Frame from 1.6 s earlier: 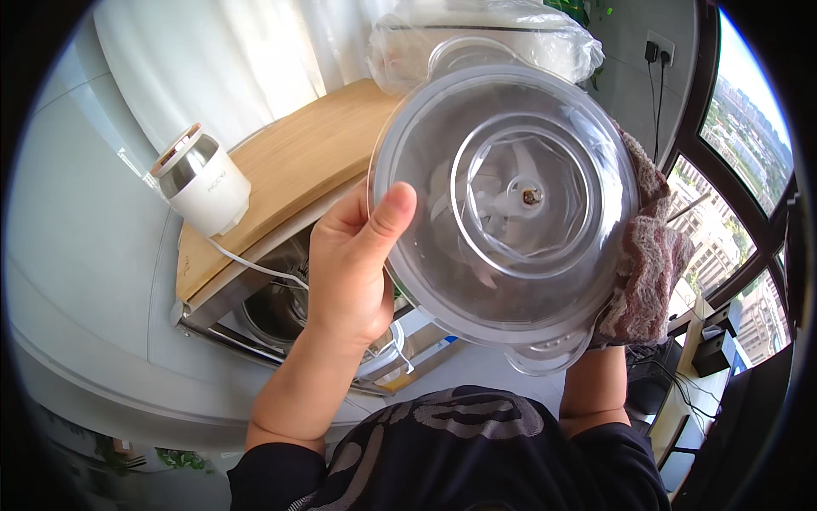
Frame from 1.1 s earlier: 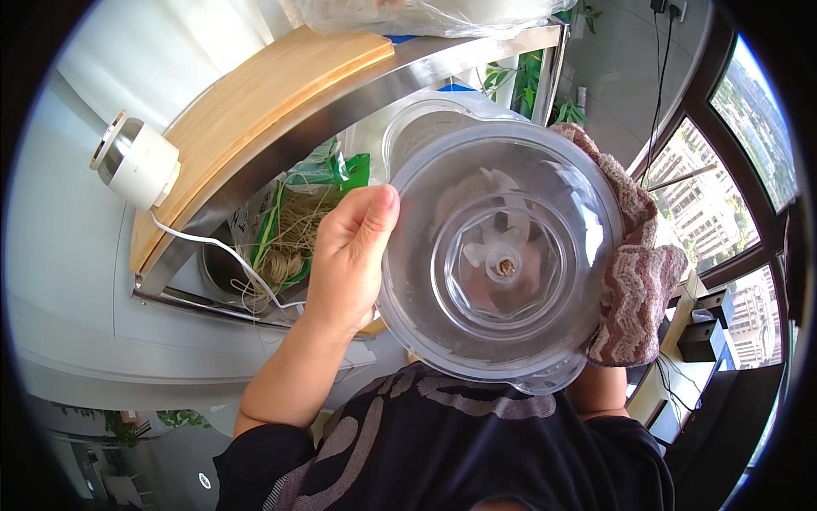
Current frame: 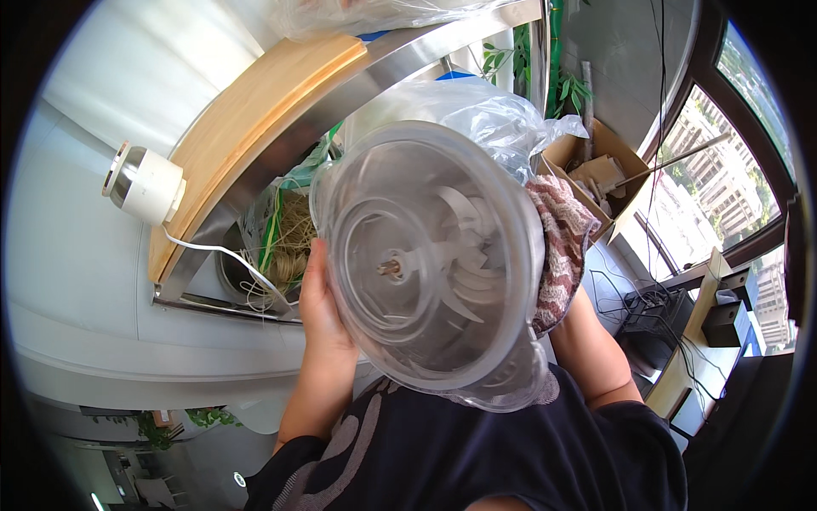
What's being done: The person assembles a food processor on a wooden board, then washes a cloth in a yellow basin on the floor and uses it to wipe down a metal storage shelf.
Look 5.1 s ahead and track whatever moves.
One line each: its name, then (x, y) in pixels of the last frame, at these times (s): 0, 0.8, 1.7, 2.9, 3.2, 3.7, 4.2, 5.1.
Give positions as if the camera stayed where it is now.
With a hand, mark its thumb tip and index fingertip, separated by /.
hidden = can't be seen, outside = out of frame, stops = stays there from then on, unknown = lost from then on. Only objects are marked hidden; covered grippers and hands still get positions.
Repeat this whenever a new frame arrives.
steel food processor bowl with clear lid: (431, 262) (458, 292) (469, 304) (421, 289) (438, 266) (437, 247) (452, 289) (466, 305)
brown zigzag cloth: (560, 245) hidden (582, 223) (524, 284) (553, 261) (567, 266) (566, 263) (588, 284)
left hand: (311, 243)/(352, 227) (343, 254)/(366, 237) (334, 267)/(358, 275) (325, 307)/(355, 295) (344, 293)/(367, 282) (323, 288)/(347, 268) (339, 311)/(366, 300) (350, 340)/(361, 343)
right hand: (509, 225)/(517, 203) (466, 266)/(455, 252) (538, 248)/(527, 232) (485, 275)/(474, 260) (515, 261)/(504, 246) (515, 280)/(503, 262) (501, 252)/(489, 236) (502, 267)/(488, 252)

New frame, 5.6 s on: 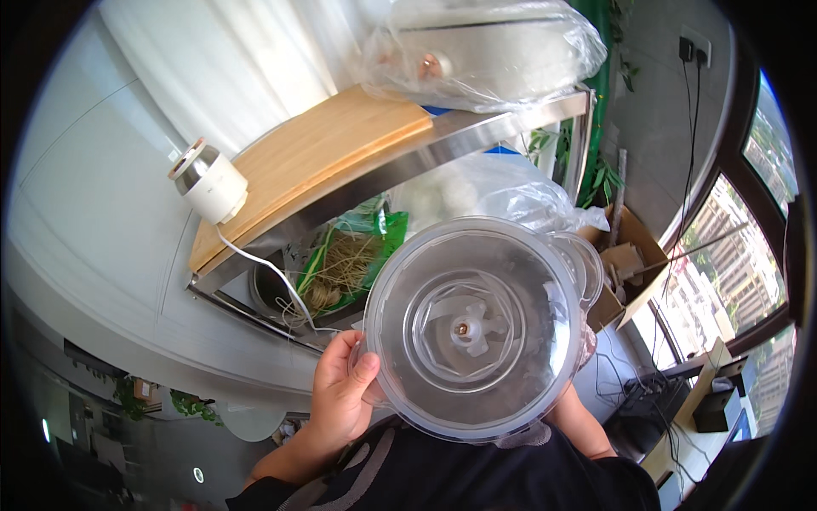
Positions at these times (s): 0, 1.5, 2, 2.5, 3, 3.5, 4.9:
steel food processor bowl with clear lid: (471, 328) (317, 81) (318, 100) (311, 100) (310, 98) (314, 98) (301, 101)
brown zigzag cloth: (586, 345) (335, 141) (389, 96) (378, 133) (405, 52) (408, 66) (420, 95)
left hand: (364, 347)/(375, 340) (251, 97)/(252, 96) (261, 95)/(270, 86) (246, 94)/(251, 99) (238, 102)/(240, 108) (233, 101)/(241, 111) (168, 73)/(157, 77)
right hand: (505, 324)/(496, 308) (292, 165)/(291, 131) (353, 103)/(351, 76) (346, 143)/(337, 127) (366, 8)/outside (378, 17)/(373, 9) (403, 101)/(397, 76)

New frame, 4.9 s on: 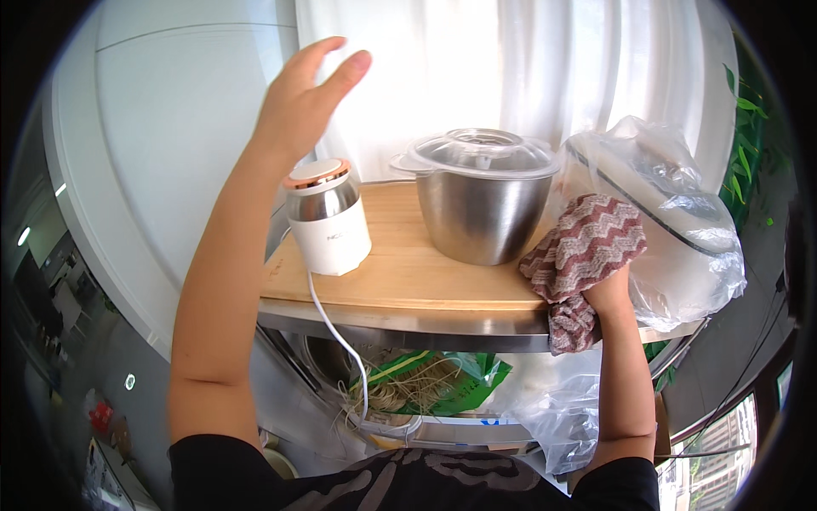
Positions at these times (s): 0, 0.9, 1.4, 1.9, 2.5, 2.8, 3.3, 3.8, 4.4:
brown zigzag cloth: (582, 253) (574, 263) (576, 266) (569, 279) stops
white food processor motor unit: (327, 217) (324, 210) (338, 67) (485, 61) (495, 88) stops
white power cord with plug: (354, 355) (354, 355) (360, 297) (420, 285) (423, 293) stops
left hand: (364, 59)/(336, 47) (349, 221)/(322, 177) (322, 24)/(333, 32) (515, 59)/(450, 48) (510, 90)/(455, 63) (512, 96)/(456, 68) (506, 100)/(471, 68) (512, 110)/(484, 76) (515, 102)/(479, 79)
right hand: (571, 257)/(579, 228) (564, 260)/(556, 240) (595, 215)/(605, 202) (477, 18)/(472, 41) (511, 54)/(499, 67) (508, 64)/(503, 73) (512, 69)/(493, 68) (492, 68)/(512, 54) (506, 69)/(513, 50)

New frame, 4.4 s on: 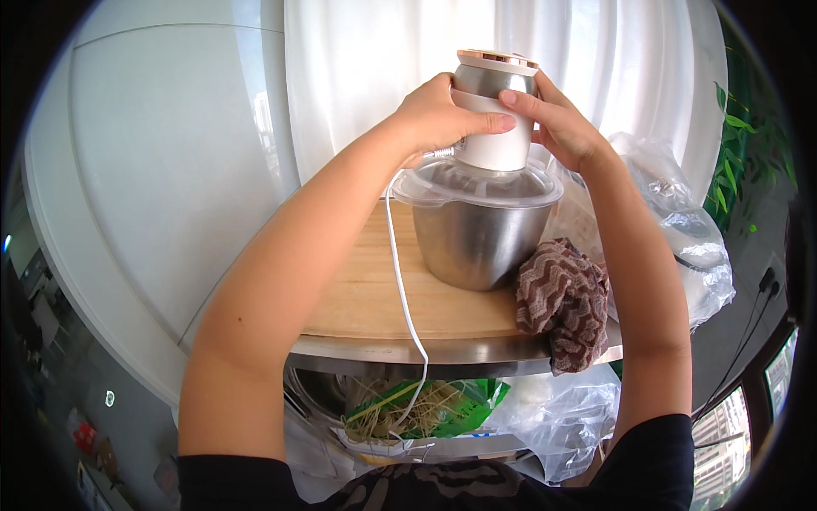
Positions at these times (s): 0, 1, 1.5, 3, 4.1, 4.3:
white power cord with plug: (412, 328) (412, 328) (412, 328) (322, 272) (642, 69) (581, 71)
left hand: (518, 125)/(474, 96) (516, 117)/(485, 91) (508, 119)/(482, 107) (315, 163)/(321, 189) (433, 60)/(443, 70) (438, 80)/(452, 84)
right hand: (511, 89)/(510, 66) (481, 76)/(493, 51) (473, 76)/(503, 52) (319, 287)/(356, 232) (669, 81)/(662, 79) (604, 85)/(594, 77)

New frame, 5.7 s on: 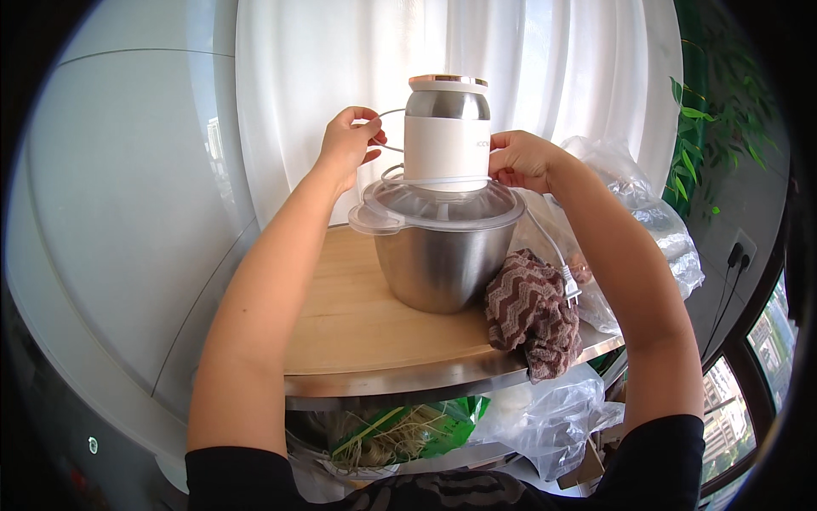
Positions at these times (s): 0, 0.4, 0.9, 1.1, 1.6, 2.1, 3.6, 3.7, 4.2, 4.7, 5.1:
white power cord with plug: (386, 118) (387, 107) (385, 127) (370, 128) (332, 174) (390, 174) (451, 176) (446, 193) (439, 185) (438, 175) (438, 179)
left hand: (377, 122)/(377, 122) (378, 117)/(380, 114) (382, 148)/(384, 149) (362, 139)/(360, 145) (359, 132)/(367, 132) (368, 106)/(368, 108) (413, 175)/(382, 131) (398, 158)/(370, 120) (392, 164)/(397, 162) (387, 193)/(390, 184) (392, 213)/(396, 184)
right hand: (478, 166)/(475, 158) (523, 188)/(528, 186) (540, 158)/(539, 163) (485, 127)/(482, 130) (510, 70)/(495, 65) (408, 222)/(406, 199) (451, 119)/(436, 126) (450, 117)/(431, 130) (436, 131)/(422, 140) (508, 136)/(496, 131) (496, 199)/(487, 181)

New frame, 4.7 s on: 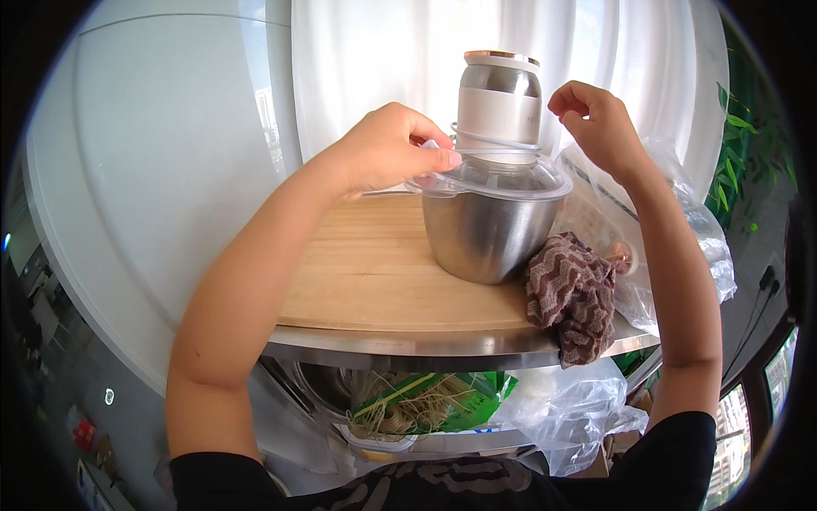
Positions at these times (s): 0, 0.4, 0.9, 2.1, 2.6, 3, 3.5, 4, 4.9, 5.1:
white power cord with plug: (492, 147) (492, 150) (489, 152) (503, 144) (497, 146) (504, 153) (504, 154) (504, 150) (474, 155) (491, 160)
left hand: (442, 159)/(445, 151) (445, 178)/(450, 152) (443, 176)/(465, 151) (497, 162)/(478, 141) (481, 156)/(475, 142) (488, 160)/(476, 153) (489, 161)/(475, 155) (488, 158)/(478, 156) (470, 190)/(460, 167) (457, 200)/(445, 153)
right hand: (561, 118)/(550, 112) (546, 176)/(539, 158) (534, 159)/(530, 149) (520, 171)/(527, 145) (518, 162)/(528, 153) (515, 157)/(527, 136) (513, 159)/(521, 137) (516, 159)/(523, 141) (500, 156)/(504, 135) (556, 172)/(560, 163)

